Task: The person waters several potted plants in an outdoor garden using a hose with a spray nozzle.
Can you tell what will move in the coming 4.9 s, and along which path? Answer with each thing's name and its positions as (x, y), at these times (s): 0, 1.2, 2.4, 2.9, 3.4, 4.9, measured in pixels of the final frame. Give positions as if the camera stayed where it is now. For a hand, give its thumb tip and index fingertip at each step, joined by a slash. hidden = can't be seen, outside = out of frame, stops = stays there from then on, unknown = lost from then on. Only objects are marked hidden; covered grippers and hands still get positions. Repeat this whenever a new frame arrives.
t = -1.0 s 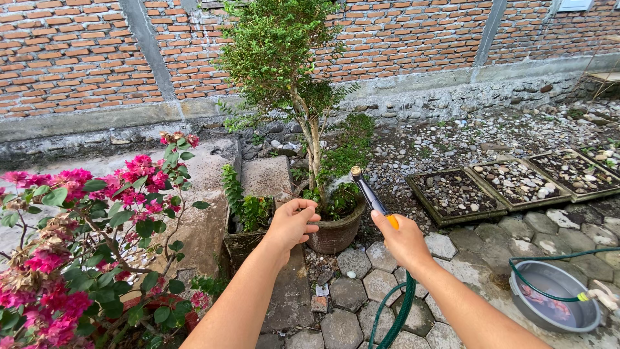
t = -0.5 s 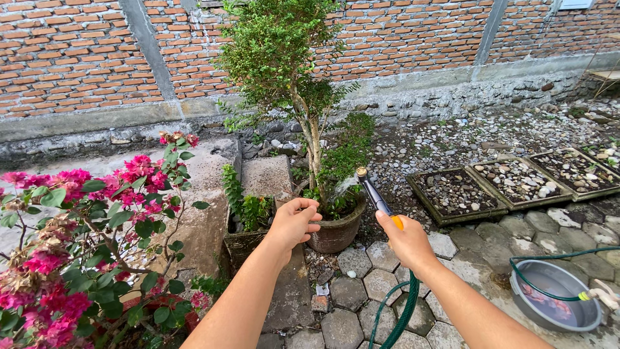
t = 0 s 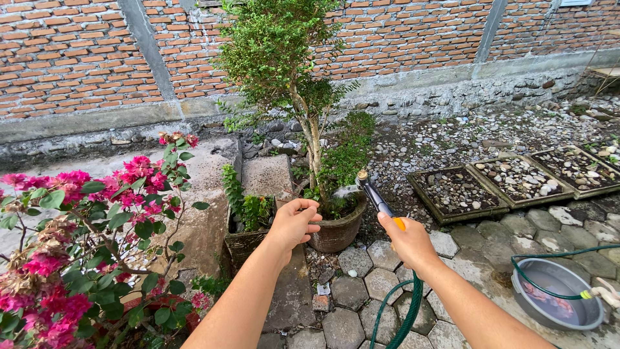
green garden hose with spray nozzle: (382, 206) (376, 201) (385, 202) (389, 210) (462, 193) (539, 148)
left hand: (311, 208)/(317, 207) (312, 208)/(317, 208) (315, 208)/(320, 207) (326, 211)/(331, 210) (382, 211)/(386, 212) (453, 148)/(454, 152)
right hand: (381, 215)/(393, 239) (372, 209)/(383, 234) (383, 210)/(393, 235) (387, 217)/(396, 242) (458, 202)/(464, 227) (540, 154)/(545, 173)

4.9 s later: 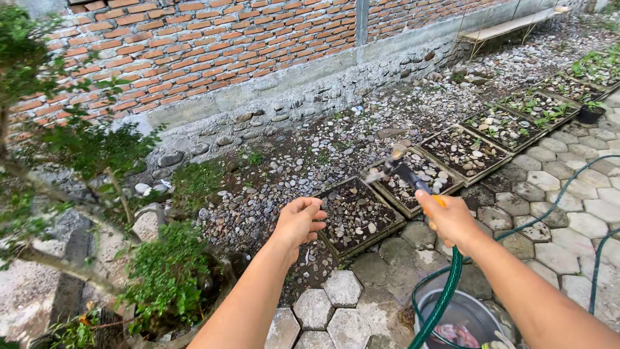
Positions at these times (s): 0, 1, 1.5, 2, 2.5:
green garden hose with spray nozzle: (418, 184) (456, 171) (444, 182) (468, 165) (406, 174)
left hand: (316, 203)/(320, 206) (372, 199)/(374, 200) (368, 203)/(371, 205) (363, 199)/(367, 202) (345, 197)/(349, 199)
right hand: (420, 193)/(430, 216) (459, 178)/(463, 195) (450, 189)/(463, 206) (467, 172)/(474, 190) (410, 181)/(420, 198)

